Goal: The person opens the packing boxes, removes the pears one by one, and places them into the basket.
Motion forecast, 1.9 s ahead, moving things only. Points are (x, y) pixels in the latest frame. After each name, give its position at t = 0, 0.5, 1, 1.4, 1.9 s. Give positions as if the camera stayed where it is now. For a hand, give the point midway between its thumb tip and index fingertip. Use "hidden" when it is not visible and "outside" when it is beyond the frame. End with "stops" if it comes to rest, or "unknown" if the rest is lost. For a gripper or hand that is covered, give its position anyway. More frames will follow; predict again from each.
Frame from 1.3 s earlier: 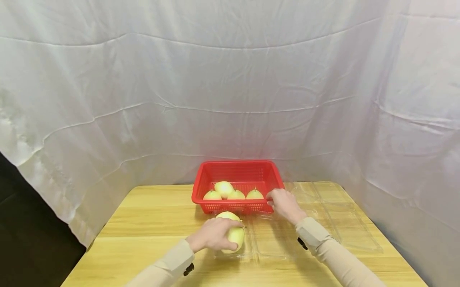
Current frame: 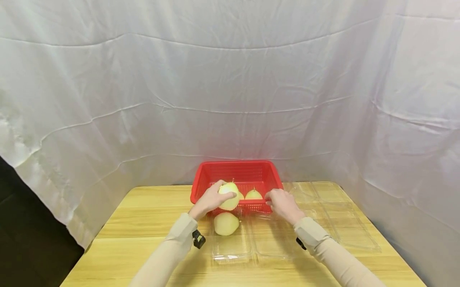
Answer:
pale yellow pear: (229, 196) (233, 182) (243, 178) (244, 177) (246, 183)
left hand: (235, 191) (238, 177) (246, 175) (250, 173) (253, 180)

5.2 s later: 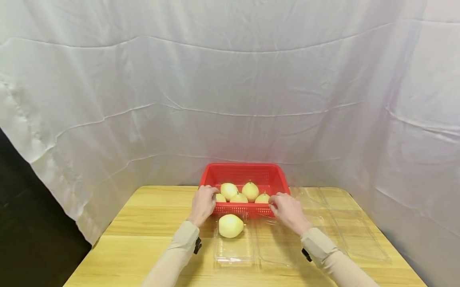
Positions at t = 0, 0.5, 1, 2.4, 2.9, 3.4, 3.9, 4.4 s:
pale yellow pear: (231, 226) (231, 226) (231, 226) (228, 229) (231, 230) (236, 224) (240, 218) (253, 193)
left hand: (218, 194) (204, 193) (202, 195) stops
right hand: (270, 206) (253, 219) (237, 223) (226, 231) (228, 233) (235, 225) (240, 216) (252, 195)

